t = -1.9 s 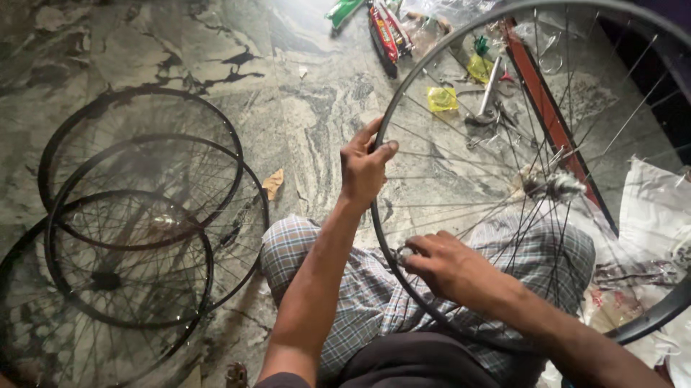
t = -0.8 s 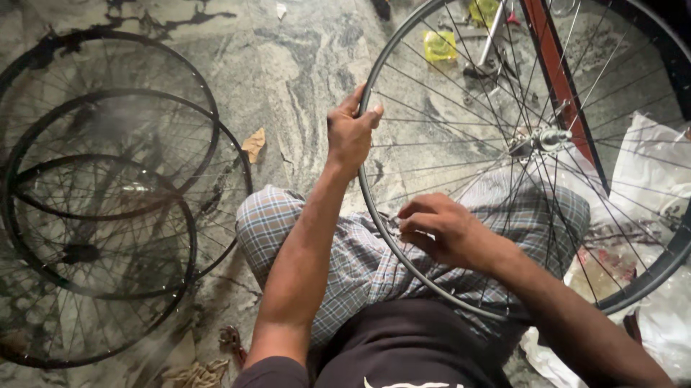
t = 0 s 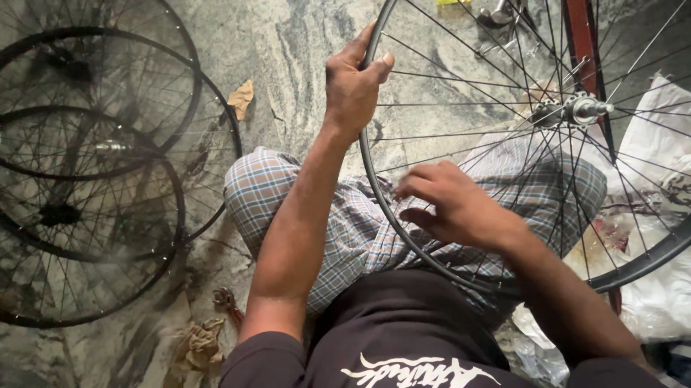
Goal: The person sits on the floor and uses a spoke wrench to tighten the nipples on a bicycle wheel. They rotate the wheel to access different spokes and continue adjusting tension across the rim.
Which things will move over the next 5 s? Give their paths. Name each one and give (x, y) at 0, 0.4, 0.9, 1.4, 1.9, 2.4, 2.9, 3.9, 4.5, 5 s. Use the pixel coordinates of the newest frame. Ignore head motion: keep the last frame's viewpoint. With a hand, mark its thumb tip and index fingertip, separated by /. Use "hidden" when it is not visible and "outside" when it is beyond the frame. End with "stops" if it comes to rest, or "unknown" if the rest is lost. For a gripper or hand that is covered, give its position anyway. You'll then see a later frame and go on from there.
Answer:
small round metal spoke wrench: (396, 196) (394, 194) (390, 194) (390, 189) (395, 191) (389, 195) (389, 193) (388, 188) (387, 188) (419, 187)
right hand: (404, 212)/(397, 199) (403, 207)/(396, 193) (406, 195)/(399, 184) (401, 191)/(398, 181) (398, 207)/(385, 175) (402, 197)/(398, 192) (396, 202)/(396, 196) (402, 187)/(400, 181) (394, 196)/(396, 184) (420, 199)/(421, 182)

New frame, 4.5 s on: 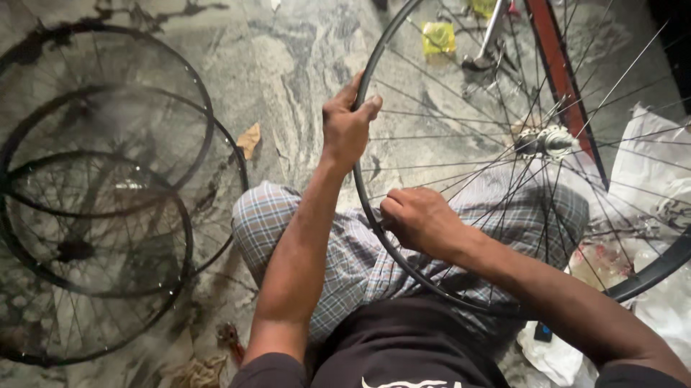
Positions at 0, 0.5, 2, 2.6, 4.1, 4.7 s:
small round metal spoke wrench: (382, 219) (411, 216) (404, 225) (389, 221) (391, 216) (398, 228)
right hand: (389, 226)/(391, 215) (412, 228)/(413, 211) (395, 225)/(404, 217) (397, 227)/(385, 214) (395, 235)/(394, 223) (414, 252)/(402, 238)

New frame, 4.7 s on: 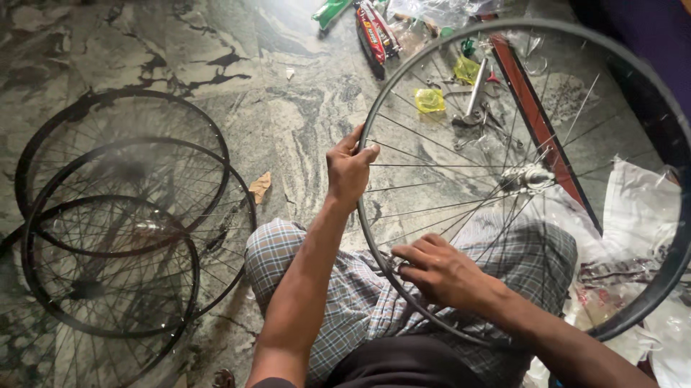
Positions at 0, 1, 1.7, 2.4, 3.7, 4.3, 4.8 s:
small round metal spoke wrench: (397, 263) (402, 239) (390, 247) stops
right hand: (414, 286)/(401, 272) (408, 254)/(407, 243) (396, 248)/(395, 237) (394, 246)/(392, 237) (399, 245)/(395, 237) (390, 254)/(388, 239) (400, 260)/(398, 248)

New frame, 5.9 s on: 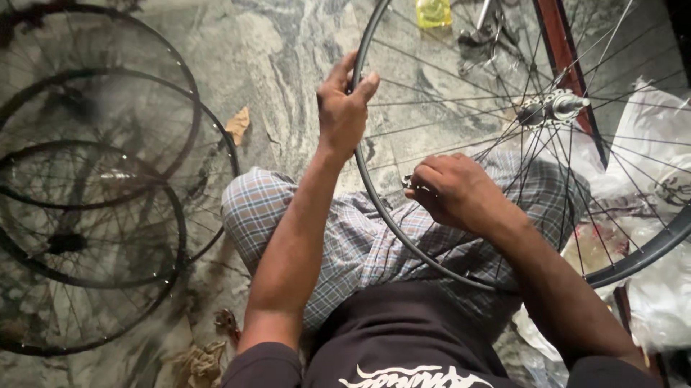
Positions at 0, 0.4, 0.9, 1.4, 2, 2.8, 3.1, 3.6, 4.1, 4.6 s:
small round metal spoke wrench: (411, 184) (400, 182) (393, 182) (393, 182) (388, 184) (385, 185) (388, 188) (394, 189) (387, 191) (387, 186)
right hand: (410, 194)/(425, 188) (392, 189)/(408, 181) (391, 185)/(405, 179) (390, 186)/(403, 177) (388, 185)/(401, 178) (389, 189)/(384, 181) (392, 200)/(392, 190) (391, 199)/(380, 174) (395, 187)/(395, 184) (399, 188)/(399, 180)

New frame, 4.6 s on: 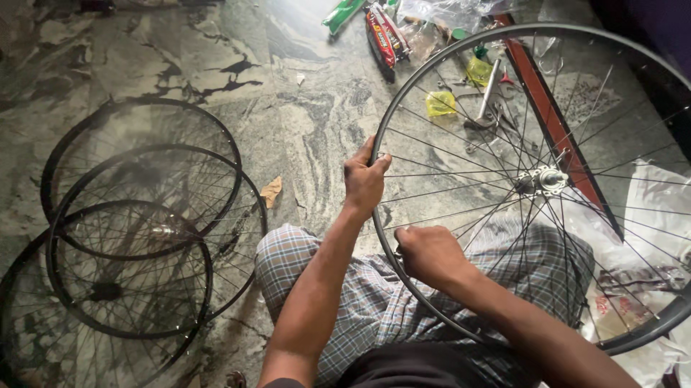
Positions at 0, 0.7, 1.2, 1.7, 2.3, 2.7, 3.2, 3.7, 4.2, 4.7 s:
small round metal spoke wrench: (399, 249) (408, 270) (411, 244) (404, 252) (403, 247) (403, 248) (400, 250) (400, 248) (401, 249) (417, 241)
right hand: (411, 251)/(410, 244) (419, 279)/(418, 270) (415, 253)/(414, 244) (404, 249)/(405, 241) (405, 256)/(401, 242) (403, 258)/(399, 245) (419, 272)/(409, 256) (412, 269)/(404, 255) (407, 262)/(403, 251) (413, 252)/(424, 244)

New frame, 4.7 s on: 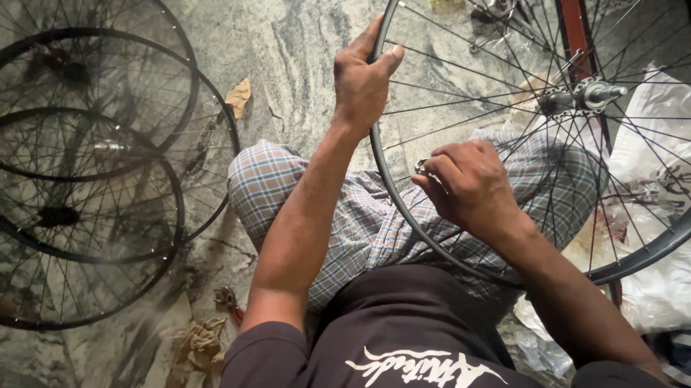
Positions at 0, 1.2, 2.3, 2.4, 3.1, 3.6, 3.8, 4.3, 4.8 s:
bicycle wheel with silver hub: (574, 99) (587, 101) (583, 110) (583, 107) (591, 108) (581, 113) (581, 123) (581, 121) (584, 117)
small round metal spoke wrench: (423, 168) (423, 173) (402, 184) (403, 183) (419, 141) (395, 166) (396, 179) (391, 173) (390, 173)
right hand: (417, 182)/(431, 173) (423, 177)/(430, 172) (410, 192)/(403, 173) (412, 194)/(404, 174) (423, 156)/(421, 149) (400, 178)/(398, 172) (397, 178)/(396, 165) (398, 174)/(395, 165) (399, 182)/(399, 168)

